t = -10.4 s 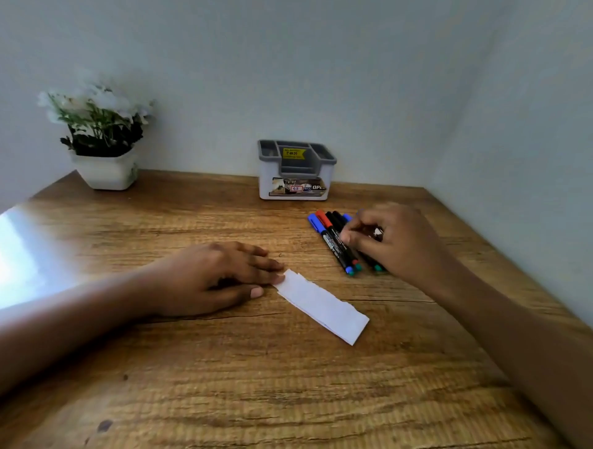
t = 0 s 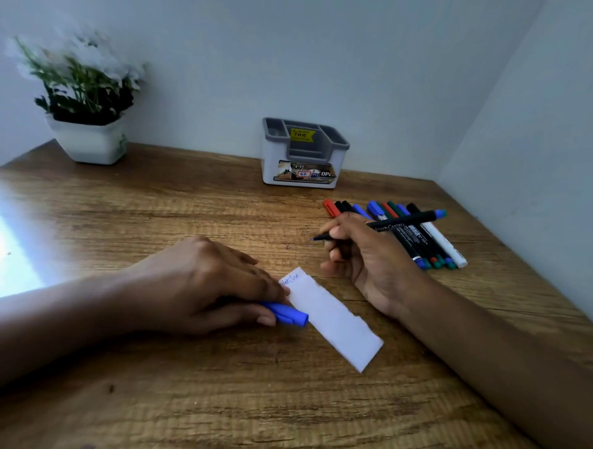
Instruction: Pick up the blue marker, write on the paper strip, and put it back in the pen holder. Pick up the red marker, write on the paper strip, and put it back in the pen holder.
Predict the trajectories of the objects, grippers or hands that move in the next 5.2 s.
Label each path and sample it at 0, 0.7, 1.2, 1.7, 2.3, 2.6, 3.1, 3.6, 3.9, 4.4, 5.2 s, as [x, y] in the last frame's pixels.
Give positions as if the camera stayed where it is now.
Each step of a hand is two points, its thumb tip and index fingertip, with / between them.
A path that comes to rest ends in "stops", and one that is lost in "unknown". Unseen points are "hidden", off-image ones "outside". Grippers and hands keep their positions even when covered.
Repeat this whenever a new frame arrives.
blue marker: [382, 225] [358, 205] [361, 171] [309, 91] [280, 112] [278, 127] stops
red marker: [333, 210] [333, 210] [333, 210] [333, 210] [333, 210] [333, 210] [365, 235] [345, 220] [416, 178] [410, 182] [532, 149]
blue marker cap: [286, 315] [269, 235] [306, 185] [290, 138] [280, 107] [278, 127] stops
red marker cap: [331, 207] [331, 207] [331, 207] [331, 207] [331, 207] [331, 207] [332, 210] [289, 212] [313, 205] [311, 203] [289, 204]
left hand: [269, 309]/[280, 297] [268, 248]/[272, 230] [313, 201]/[309, 178] [293, 162]/[260, 125] [288, 161]/[265, 125] [289, 163]/[266, 129] [278, 238]/[279, 205] [290, 214]/[299, 203] [322, 219]/[325, 213] [320, 216]/[322, 208] [295, 216]/[296, 211]
right hand: [322, 231]/[322, 231] [322, 207]/[303, 214] [330, 164]/[321, 171] [317, 76]/[325, 84] [274, 98]/[279, 85] [303, 95]/[312, 92] [350, 237]/[361, 235] [349, 216]/[355, 214] [338, 192]/[331, 188] [340, 174]/[332, 191] [461, 135]/[448, 148]

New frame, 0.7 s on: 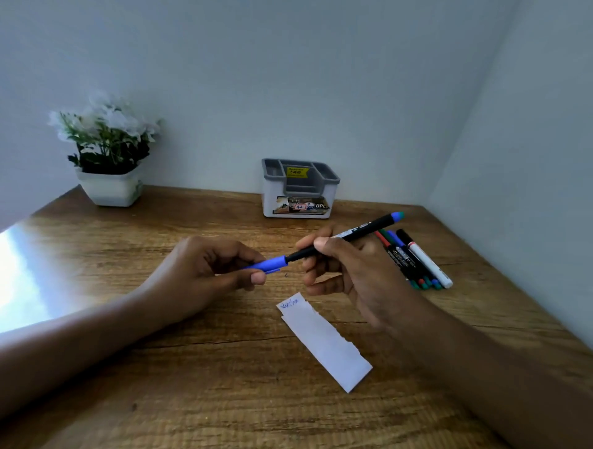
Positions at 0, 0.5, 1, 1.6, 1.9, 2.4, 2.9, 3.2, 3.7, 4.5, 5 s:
blue marker: [345, 236] [344, 208] [300, 136] [276, 153] [275, 168] stops
red marker: [339, 248] [339, 248] [339, 248] [339, 248] [339, 248] [352, 262] [328, 253] [370, 224] [368, 227] [463, 194] [379, 251]
blue marker cap: [269, 266] [298, 222] [285, 179] [276, 150] [275, 168] stops
red marker cap: [327, 238] [327, 238] [327, 238] [327, 238] [327, 238] [327, 238] [287, 243] [307, 236] [304, 235] [285, 237] [275, 347]
left hand: [267, 277]/[270, 262] [303, 236]/[300, 217] [290, 196]/[259, 165] [285, 196]/[263, 165] [286, 198]/[264, 168] [277, 267]/[277, 237] [286, 246]/[294, 235] [313, 250]/[315, 245] [311, 247]/[312, 241] [289, 249]/[290, 244] [273, 347]/[292, 334]
right hand: [313, 240]/[297, 247] [316, 205]/[310, 210] [306, 125]/[314, 130] [271, 143]/[274, 132] [294, 142]/[302, 139] [343, 263]/[353, 261] [337, 246]/[342, 244] [325, 228]/[319, 223] [326, 211]/[321, 226] [429, 173]/[418, 184] [329, 249]/[336, 249]

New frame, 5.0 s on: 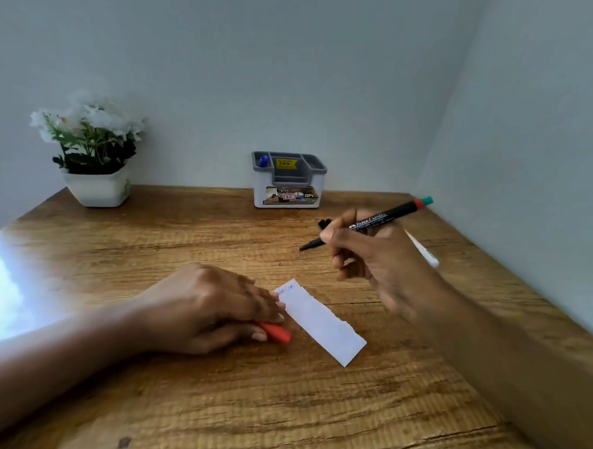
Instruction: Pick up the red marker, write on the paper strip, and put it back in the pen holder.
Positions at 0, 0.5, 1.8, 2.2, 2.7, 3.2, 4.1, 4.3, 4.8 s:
red marker: [366, 223] [342, 264] [340, 260] [344, 258] [350, 260] [348, 259] [366, 249] [373, 238] [346, 237]
red marker cap: [273, 331] [284, 333] [285, 333] [284, 333] [285, 332] [284, 333] [284, 331] [281, 312] [264, 258]
left hand: [271, 329]/[289, 316] [271, 332]/[293, 317] [275, 331]/[294, 320] [275, 330]/[295, 321] [276, 330]/[295, 319] [274, 328]/[297, 319] [276, 331]/[296, 320] [272, 311]/[290, 296] [267, 272]/[278, 251]
right hand: [320, 233]/[327, 232] [295, 289]/[293, 286] [297, 284]/[297, 286] [297, 279]/[299, 284] [301, 283]/[299, 285] [301, 281]/[300, 284] [315, 260]/[312, 265] [318, 243]/[325, 242] [314, 238]/[300, 240]

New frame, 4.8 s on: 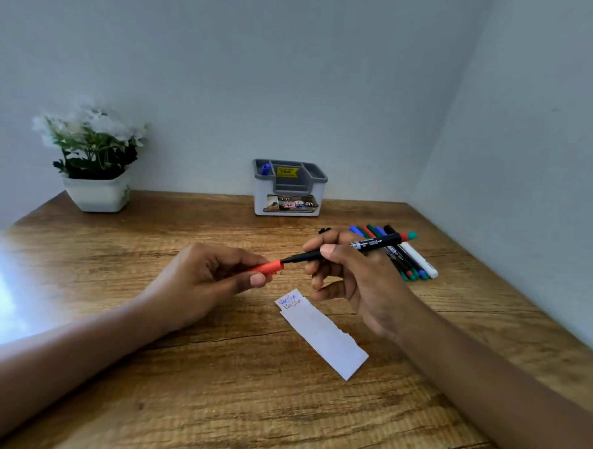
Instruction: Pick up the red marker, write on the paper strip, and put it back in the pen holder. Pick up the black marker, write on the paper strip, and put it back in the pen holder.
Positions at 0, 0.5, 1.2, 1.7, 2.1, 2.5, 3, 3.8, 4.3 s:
red marker: [349, 248] [335, 245] [293, 115] [268, 159] [271, 163] stops
black marker: [324, 247] [324, 247] [324, 247] [324, 247] [324, 247] [353, 255] [325, 252] [444, 201] [391, 249]
red marker cap: [268, 268] [291, 258] [274, 186] [268, 158] stops
black marker cap: [325, 236] [325, 236] [325, 236] [325, 236] [325, 236] [328, 236] [286, 246] [290, 238] [283, 341]
left hand: [272, 283]/[282, 262] [297, 266]/[296, 255] [279, 189]/[247, 164] [279, 191]/[256, 165] [279, 192]/[258, 170] [276, 249]/[269, 227] [295, 250]/[300, 232] [288, 235]/[300, 266] [278, 335]/[302, 319]
right hand: [318, 248]/[304, 251] [303, 243]/[312, 247] [298, 117]/[304, 126] [260, 154]/[265, 153] [300, 150]/[314, 159] [349, 260]/[358, 259] [337, 260]/[341, 255] [423, 179]/[416, 192] [340, 243]/[327, 242]

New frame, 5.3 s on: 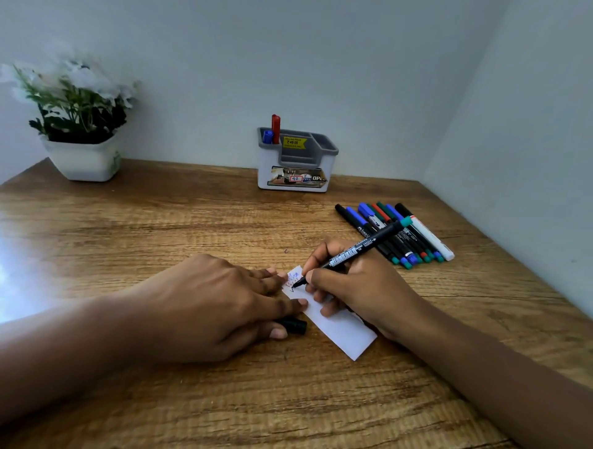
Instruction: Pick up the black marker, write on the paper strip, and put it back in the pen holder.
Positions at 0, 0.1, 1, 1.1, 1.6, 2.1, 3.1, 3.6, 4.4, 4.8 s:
black marker: [352, 253] [352, 254] [353, 250] [354, 250] [356, 248] [360, 245] [393, 217] [368, 219] [378, 161] [307, 90]
black marker cap: [293, 325] [293, 325] [293, 325] [292, 325] [293, 324] [293, 324] [275, 241] [272, 236] [317, 180] hidden
left hand: [287, 323]/[308, 303] [285, 322]/[305, 305] [287, 324]/[308, 304] [287, 324]/[308, 307] [285, 326]/[308, 305] [284, 326]/[309, 305] [275, 251]/[295, 234] [270, 238]/[283, 245] [318, 186]/[318, 161] [291, 154]/[248, 130]
right hand: [303, 275]/[304, 275] [303, 274]/[302, 275] [306, 271]/[305, 274] [306, 271]/[305, 273] [310, 269]/[309, 272] [309, 265]/[311, 270] [339, 224]/[340, 211] [332, 220]/[329, 218] [352, 176]/[344, 162] [322, 77]/[329, 91]

